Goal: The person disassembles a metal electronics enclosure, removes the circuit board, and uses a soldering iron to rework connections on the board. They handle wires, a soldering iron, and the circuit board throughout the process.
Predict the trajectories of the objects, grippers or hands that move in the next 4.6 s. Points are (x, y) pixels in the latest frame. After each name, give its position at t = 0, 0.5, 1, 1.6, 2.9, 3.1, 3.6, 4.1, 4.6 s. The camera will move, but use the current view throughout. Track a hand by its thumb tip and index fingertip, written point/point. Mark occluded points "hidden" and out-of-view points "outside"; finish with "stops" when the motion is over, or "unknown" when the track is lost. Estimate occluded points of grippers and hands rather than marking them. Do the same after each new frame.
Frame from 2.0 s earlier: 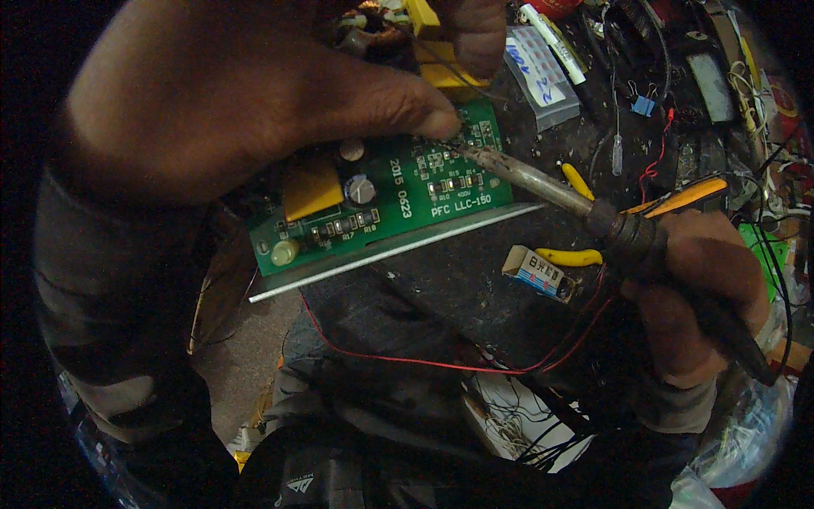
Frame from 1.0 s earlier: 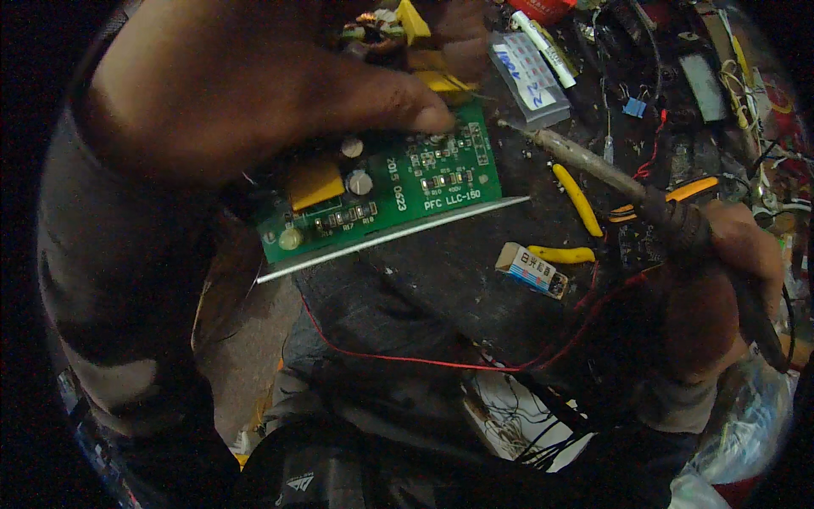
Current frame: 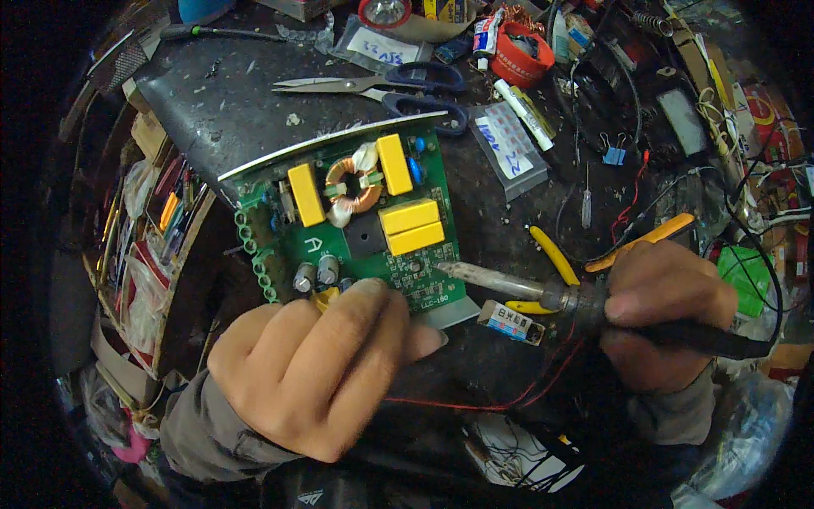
green circuit board in metal tray: (356, 239) (354, 249) (356, 253) (350, 257) (350, 260) (352, 261) (361, 264) (355, 266) (365, 220)
soldering iron: (588, 307) (566, 296) (570, 288) (569, 287) (564, 300) (564, 300) (569, 303) (564, 310) (628, 286)
solder wire: hidden hidden hidden hidden hidden hidden hidden (420, 374) (423, 348)
left hand: (393, 341)/(389, 302) (399, 350)/(403, 297) (401, 342)/(405, 288) (387, 340)/(399, 286) (376, 358)/(394, 295) (372, 360)/(394, 299) (379, 362)/(405, 299) (377, 361)/(397, 315) (370, 285)/(379, 262)
right hand: (595, 347)/(615, 313) (577, 339)/(589, 300) (588, 335)/(608, 303) (592, 342)/(609, 301) (595, 359)/(597, 317) (593, 355)/(597, 314) (596, 356)/(600, 322) (593, 356)/(592, 325) (651, 335)/(662, 288)

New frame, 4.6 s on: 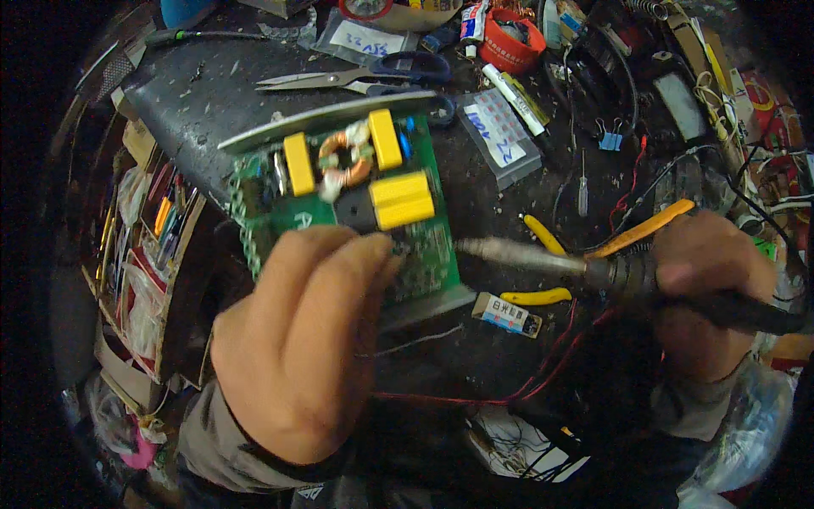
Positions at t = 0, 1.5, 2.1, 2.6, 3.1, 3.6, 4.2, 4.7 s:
green circuit board in metal tray: (350, 213) hidden hidden hidden hidden hidden hidden (387, 169)
soldering iron: (626, 275) (571, 255) (569, 250) (571, 252) (570, 262) (589, 255) (675, 315) (632, 333)
solder wire: (413, 342) hidden hidden hidden hidden hidden hidden (395, 280)
right hand: (650, 327)/(662, 277) (589, 313)/(596, 250) (585, 316)/(596, 250) (589, 315)/(599, 251) (586, 326)/(596, 264) (605, 311)/(618, 246) (697, 355)/(708, 307) (614, 347)/(614, 330)

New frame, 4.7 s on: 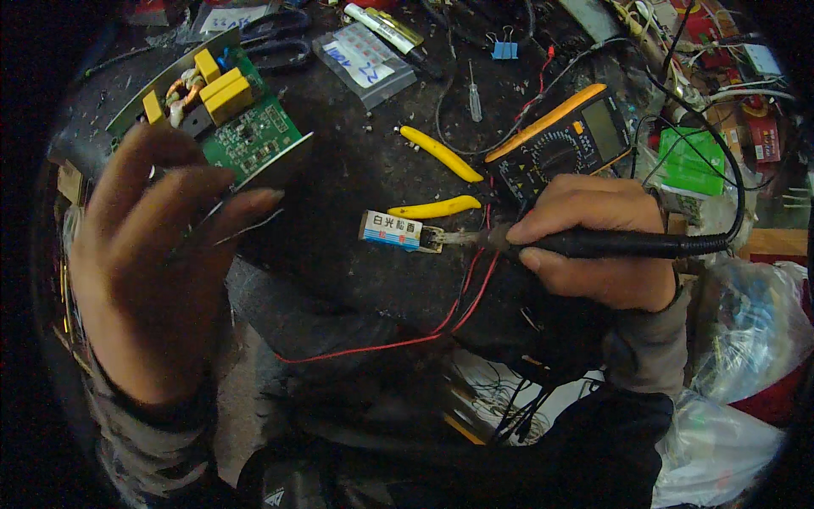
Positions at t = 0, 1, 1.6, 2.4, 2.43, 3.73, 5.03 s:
green circuit board in metal tray: (210, 127) (224, 194) (234, 209) (223, 208) (222, 208) (181, 172) (179, 183)
soldering iron: (553, 241) (465, 176) (435, 193) (433, 209) (433, 209) (521, 121) (430, 208)
solder wire: (242, 232) hidden hidden (283, 337) (282, 336) hidden (216, 106)
left hand: (221, 208)/(211, 174) (278, 272)/(235, 288) (291, 298)/(241, 305) (285, 291)/(256, 264) (284, 290)/(256, 262) (183, 156)/(189, 111) (233, 96)/(253, 102)
right hand: (536, 262)/(525, 240) (500, 243)/(495, 177) (471, 242)/(446, 193) (476, 269)/(439, 209) (475, 269)/(439, 208) (569, 187)/(581, 127) (468, 323)/(462, 239)

